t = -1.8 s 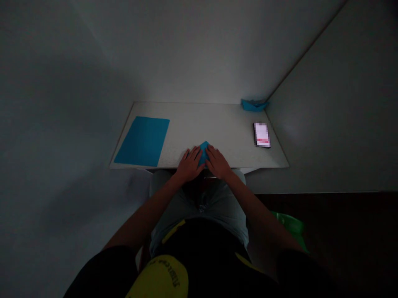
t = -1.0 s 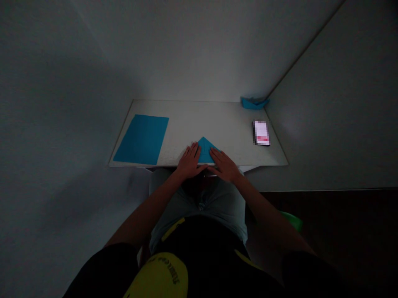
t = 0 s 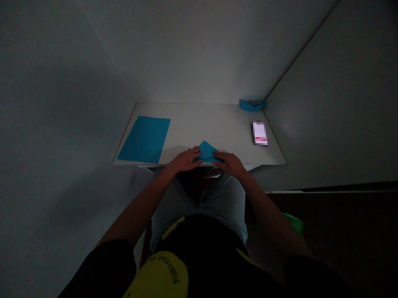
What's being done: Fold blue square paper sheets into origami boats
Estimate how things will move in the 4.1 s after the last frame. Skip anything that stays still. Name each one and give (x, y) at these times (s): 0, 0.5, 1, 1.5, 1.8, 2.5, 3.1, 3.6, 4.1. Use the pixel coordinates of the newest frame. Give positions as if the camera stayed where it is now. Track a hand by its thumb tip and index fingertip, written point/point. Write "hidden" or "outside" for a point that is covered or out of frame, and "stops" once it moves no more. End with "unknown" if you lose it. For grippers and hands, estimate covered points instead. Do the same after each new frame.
left hand: (201, 162)/(202, 154) (199, 155)/(201, 154) (201, 155)/(199, 154) (199, 156)/(201, 153) (198, 155)/(199, 149) (196, 168)/(199, 158) (192, 147)/(190, 144) (191, 162)/(194, 154) (189, 163)/(192, 159)
right hand: (213, 162)/(211, 156) (217, 157)/(214, 154) (215, 156)/(215, 152) (216, 154)/(216, 152) (219, 153)/(217, 145) (217, 166)/(216, 151) (218, 146)/(219, 145) (221, 158)/(215, 151) (220, 163)/(217, 151)

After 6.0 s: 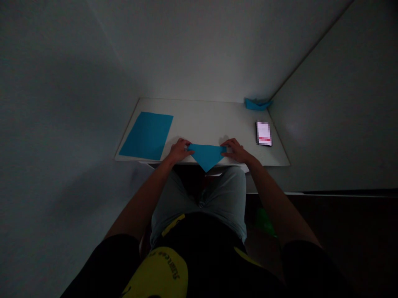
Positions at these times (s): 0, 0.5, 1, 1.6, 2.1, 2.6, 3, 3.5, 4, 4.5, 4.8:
blue origami paper: (207, 156) (207, 155) (207, 158) (213, 155) (209, 161) (207, 145) (208, 147) (208, 145) (210, 145) (212, 143) (207, 142)
left hand: (192, 152)/(191, 146) (192, 152)/(190, 147) (191, 153)/(194, 152) (193, 163)/(194, 154) (192, 160)/(193, 158) (194, 151)/(194, 150) (196, 154)/(197, 153) (195, 152)/(198, 152) (199, 151)/(202, 145) (200, 146)/(203, 140) (199, 145)/(201, 136)
right hand: (222, 154)/(221, 145) (222, 154)/(222, 147) (225, 154)/(221, 152) (194, 167)/(193, 152) (219, 164)/(219, 157) (219, 151)/(217, 149) (218, 155)/(217, 150) (218, 152)/(218, 147) (218, 152)/(220, 145) (208, 146)/(215, 138) (210, 144)/(212, 135)

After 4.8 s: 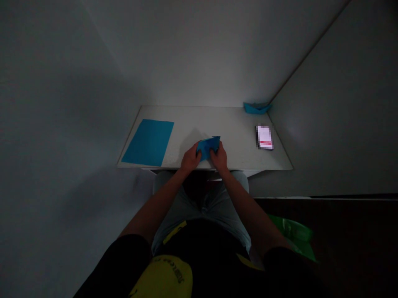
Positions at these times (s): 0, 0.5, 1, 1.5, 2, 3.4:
blue origami paper: (208, 147) (207, 154) (210, 157) (210, 165) (208, 149) (209, 147)
left hand: (200, 150)/(201, 142) (196, 154)/(200, 149) (201, 153)/(201, 151) (204, 174)/(210, 161) (199, 149)/(202, 145) (210, 155)/(209, 142)
right hand: (210, 149)/(212, 140) (216, 157)/(212, 151) (217, 153)/(217, 152) (213, 176)/(210, 161) (216, 143)/(215, 145) (208, 152)/(210, 138)

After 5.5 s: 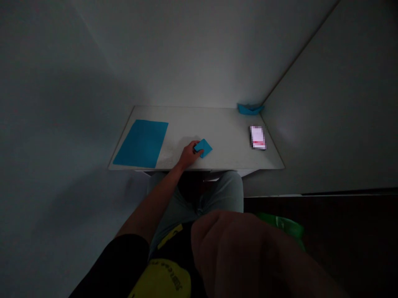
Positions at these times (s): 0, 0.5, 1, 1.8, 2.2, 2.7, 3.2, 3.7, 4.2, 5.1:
blue origami paper: (203, 148) (203, 148) (205, 149) (207, 144) (206, 144) (205, 147) (206, 146) (205, 148) (205, 151) (249, 117)
left hand: (202, 151)/(200, 143) (202, 151)/(200, 145) (200, 146)/(201, 145) (194, 140)/(192, 143) (201, 147)/(196, 143) (192, 138)/(193, 149) (192, 139)/(192, 145) (195, 144)/(196, 143) (197, 146)/(199, 145) (199, 149)/(200, 150)

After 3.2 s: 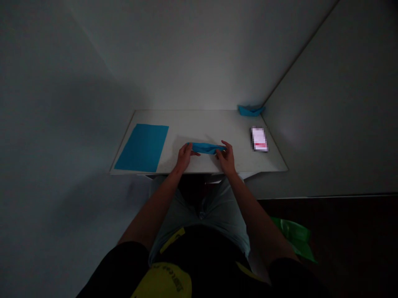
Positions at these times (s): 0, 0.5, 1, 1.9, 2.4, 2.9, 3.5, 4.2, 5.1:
blue origami paper: (207, 149) (206, 151) (206, 154) (250, 119) (254, 121) stops
blue origami paper: (143, 147) (143, 147) (143, 147) (143, 147) (143, 147) (170, 155) (198, 156) (201, 152) (202, 158)
left hand: (192, 142)/(193, 148) (196, 147)/(196, 146) (198, 149)/(200, 148) (200, 152)/(201, 153) (186, 152)/(186, 150) (178, 179)/(176, 161) (181, 171)/(177, 156) (189, 158)/(188, 149) (186, 152)/(183, 153)
right hand: (216, 150)/(220, 141) (214, 155)/(212, 152) (211, 156)/(210, 154) (256, 116)/(256, 116) (215, 155)/(213, 153) (206, 168)/(203, 158) (214, 164)/(211, 162) (210, 165)/(209, 155) (219, 146)/(217, 149)

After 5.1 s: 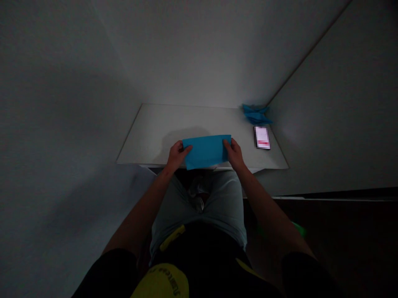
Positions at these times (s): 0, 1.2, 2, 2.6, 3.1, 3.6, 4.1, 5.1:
blue origami paper: (206, 151) (204, 157) (205, 158) (204, 159) (206, 151) (206, 157) (208, 163) (209, 164)
left hand: (191, 145)/(188, 146) (200, 166)/(202, 154) (201, 163)/(205, 158) (192, 168)/(197, 157) (192, 146)/(190, 146) (193, 154)/(195, 151) (190, 164)/(194, 160) (194, 161)/(189, 155)
right hand: (224, 141)/(221, 144) (209, 170)/(207, 152) (214, 156)/(212, 152) (216, 169)/(212, 157) (220, 148)/(221, 150) (219, 154)/(215, 154) (220, 171)/(217, 159) (221, 161)/(221, 149)

